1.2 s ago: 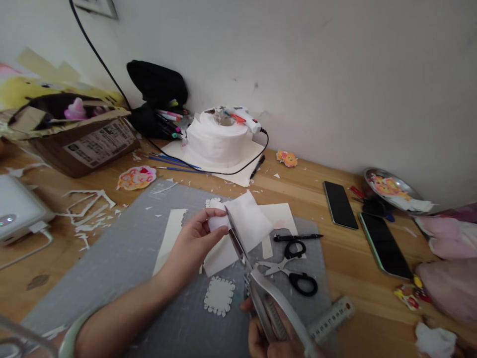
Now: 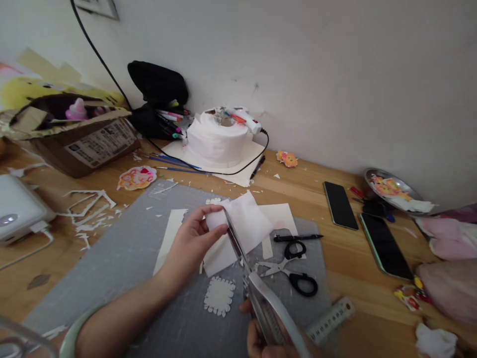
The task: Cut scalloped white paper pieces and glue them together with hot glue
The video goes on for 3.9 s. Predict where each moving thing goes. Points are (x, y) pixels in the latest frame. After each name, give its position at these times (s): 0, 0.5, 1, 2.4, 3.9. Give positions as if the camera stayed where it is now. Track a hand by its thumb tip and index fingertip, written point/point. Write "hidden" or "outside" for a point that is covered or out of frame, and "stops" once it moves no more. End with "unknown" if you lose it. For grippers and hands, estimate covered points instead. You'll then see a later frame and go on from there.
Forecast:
right hand: (266, 355)/(235, 316) (285, 351)/(239, 309) unknown

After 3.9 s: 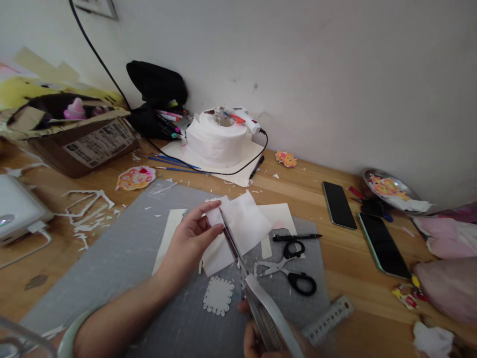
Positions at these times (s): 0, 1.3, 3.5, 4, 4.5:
left hand: (228, 223)/(221, 203) (221, 217)/(216, 199) (225, 223)/(217, 201) (220, 219)/(214, 199) (218, 220)/(211, 197)
right hand: outside/(230, 313) outside/(235, 316) outside/(229, 311) (264, 325)/(230, 309) (260, 340)/(233, 310)

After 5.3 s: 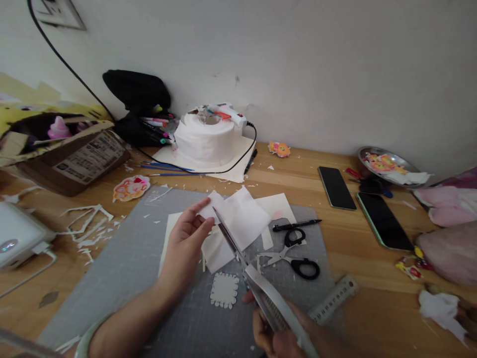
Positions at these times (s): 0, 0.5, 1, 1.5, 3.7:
small white tissue piece: (211, 207) (211, 207) (212, 208) (210, 207) (208, 223)
left hand: (216, 217)/(209, 199) (218, 218)/(209, 199) (218, 219)/(211, 201) (216, 217)/(204, 199) (221, 221)/(214, 215)
right hand: (265, 347)/(238, 305) (269, 311)/(238, 303) (273, 348)/(243, 306) (269, 349)/(240, 301) (261, 354)/(241, 305)

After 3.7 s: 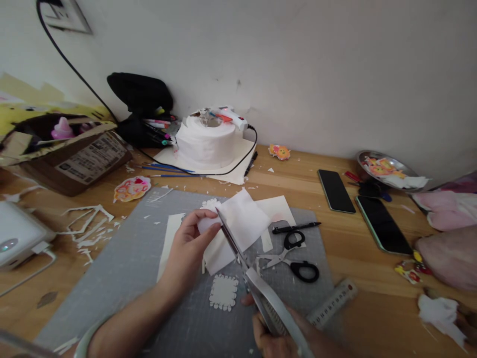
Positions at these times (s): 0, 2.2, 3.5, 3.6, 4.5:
small white tissue piece: (209, 225) (209, 212) (214, 211) stops
left hand: (222, 222)/(214, 217) (216, 219)/(210, 205) (220, 221)/(214, 202) stops
right hand: (260, 357)/(240, 307) (259, 347)/(236, 306) (258, 339)/(237, 307) (260, 339)/(237, 307) (260, 354)/(238, 304)

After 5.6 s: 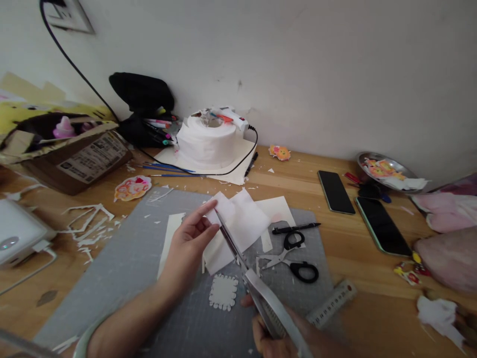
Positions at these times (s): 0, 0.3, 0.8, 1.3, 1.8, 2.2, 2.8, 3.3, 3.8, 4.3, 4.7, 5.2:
large white-handled scissors: (247, 273) (248, 274) (247, 275) (247, 274) (251, 273) (256, 266) (274, 245) (292, 243) (295, 246) stops
small white tissue piece: (218, 209) (218, 208) (218, 208) (218, 209) (214, 208) (215, 213) (229, 220) (230, 221) (233, 222) (237, 233) (247, 245) (247, 248)
scalloped white paper square: (224, 291) (224, 291) (224, 291) (224, 291) (224, 291) (224, 291) (224, 291) (224, 291) (224, 291) (222, 292) (247, 264) (247, 264)
left hand: (222, 223)/(216, 201) (219, 221)/(213, 200) (217, 220)/(213, 201) (220, 221)/(216, 202) (210, 217)/(209, 203) (214, 216)/(212, 207) (228, 236)/(227, 213) (230, 241)/(229, 212) (232, 241)/(228, 213) (241, 242)/(237, 237) (246, 255)/(244, 263) (247, 250)/(243, 264)
right hand: outside/(241, 307) (263, 351)/(239, 308) (254, 353)/(236, 316) outside/(239, 308) (286, 328)/(242, 305) (282, 312)/(252, 302) (301, 250)/(272, 274) (392, 279)/(349, 257) (224, 314)/(237, 283) (228, 294)/(228, 286) (256, 257)/(256, 252) (256, 258)/(252, 244)

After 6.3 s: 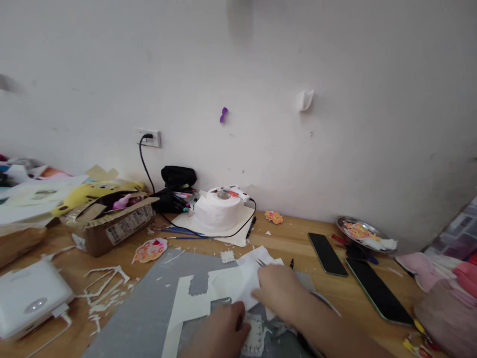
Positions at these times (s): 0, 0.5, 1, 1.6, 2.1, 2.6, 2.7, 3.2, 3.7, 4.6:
small white tissue piece: (244, 283) (227, 281) stops
scalloped white paper square: (253, 335) (255, 329) (252, 326) stops
white hot glue gun: (238, 193) (243, 187) (248, 182) (273, 222) (265, 266) (257, 273) (258, 273) (263, 271) (269, 284) (267, 284)
left hand: (241, 326)/(243, 333) (239, 331)/(242, 309) (256, 346)/(255, 336) outside/(255, 344) outside/(255, 343) outside/(254, 343) outside/(255, 343) outside/(256, 343) outside/(256, 345) outside/(260, 341)

